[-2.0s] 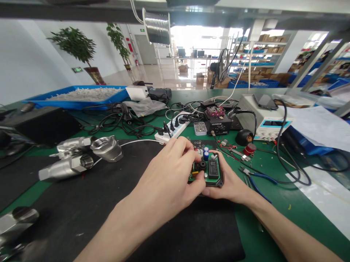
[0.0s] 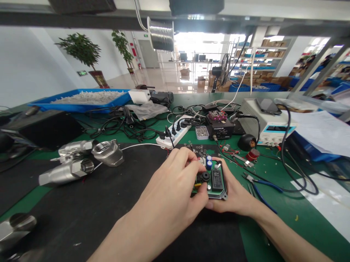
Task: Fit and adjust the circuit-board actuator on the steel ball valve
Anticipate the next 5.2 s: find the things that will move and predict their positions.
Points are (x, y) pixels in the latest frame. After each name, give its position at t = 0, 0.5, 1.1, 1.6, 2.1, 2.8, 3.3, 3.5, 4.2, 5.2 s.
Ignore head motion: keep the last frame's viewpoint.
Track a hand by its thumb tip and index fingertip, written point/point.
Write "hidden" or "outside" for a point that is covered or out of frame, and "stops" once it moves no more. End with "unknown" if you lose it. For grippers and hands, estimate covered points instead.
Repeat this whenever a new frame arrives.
left hand: (199, 181)/(203, 174) (200, 184)/(206, 178) (198, 184)/(204, 179) (201, 187)/(208, 182) (203, 187)/(205, 178) (200, 184)/(205, 180) (198, 183)/(204, 178) (199, 182)/(201, 178) (200, 183)/(206, 180) (198, 183)/(204, 177)

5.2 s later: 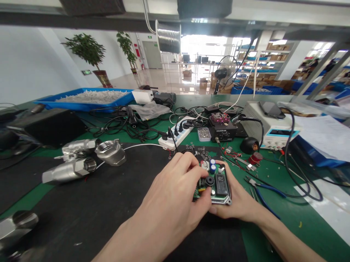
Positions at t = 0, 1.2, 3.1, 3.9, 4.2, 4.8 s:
steel ball valve with circuit-board actuator: (214, 186) (214, 187) (208, 182) (213, 185) (213, 186) (209, 185)
right hand: (210, 212)/(212, 165) (209, 213)/(212, 165) (203, 200)/(215, 164) (201, 210)/(215, 167) (201, 210)/(215, 166) (203, 201)/(216, 164)

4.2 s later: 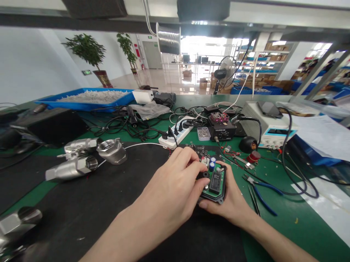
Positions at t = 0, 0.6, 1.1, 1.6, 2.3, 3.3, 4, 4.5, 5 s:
steel ball valve with circuit-board actuator: (211, 182) (208, 181) (203, 171) (192, 169) (196, 170) (207, 175) (207, 170) stops
left hand: (204, 178)/(206, 174) (208, 178)/(203, 159) (208, 169)/(190, 145) (188, 156)/(187, 145) (194, 160)/(189, 146) (188, 116)/(188, 115) (201, 120)/(191, 121) stops
right hand: (200, 205)/(214, 164) (201, 197)/(215, 162) (205, 188)/(213, 158) (212, 178)/(207, 160) (212, 177)/(210, 158) (205, 194)/(210, 160) (206, 194)/(212, 156) stops

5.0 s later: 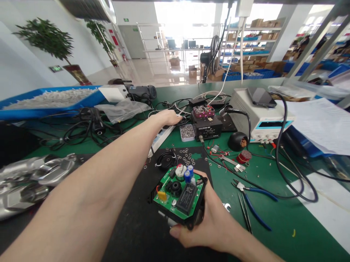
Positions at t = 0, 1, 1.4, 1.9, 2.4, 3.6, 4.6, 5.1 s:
steel ball valve with circuit-board actuator: (178, 198) (180, 210) (161, 204) (157, 202) stops
left hand: (185, 117)/(173, 119) (190, 225)/(169, 178) (152, 199)/(160, 172) (147, 197)/(162, 173) (146, 196)/(162, 174) (146, 195)/(162, 173) (146, 195)/(162, 175) (146, 195)/(161, 172)
right hand: (171, 239)/(185, 176) (175, 227)/(184, 188) (174, 233)/(179, 180) (174, 228)/(175, 183) stops

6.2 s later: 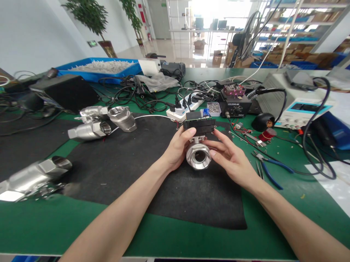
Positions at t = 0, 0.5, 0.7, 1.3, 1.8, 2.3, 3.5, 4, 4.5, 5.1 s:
steel ball valve with circuit-board actuator: (199, 138) (198, 138) (198, 138) (210, 148) (211, 146) (206, 150) (195, 140) stops
left hand: (194, 129)/(199, 124) (193, 129)/(199, 123) (193, 129)/(199, 123) (211, 156)/(206, 128) (204, 115)/(205, 108) (194, 139)/(209, 128) (179, 128)/(187, 122) (180, 132)/(184, 124) (180, 131)/(181, 125) (179, 133)/(181, 125)
right hand: (212, 154)/(213, 129) (212, 154)/(213, 129) (212, 154)/(213, 130) (213, 154)/(218, 129) (220, 148)/(214, 139) (212, 159)/(211, 141) (196, 140)/(196, 127) (201, 142)/(196, 122) stops

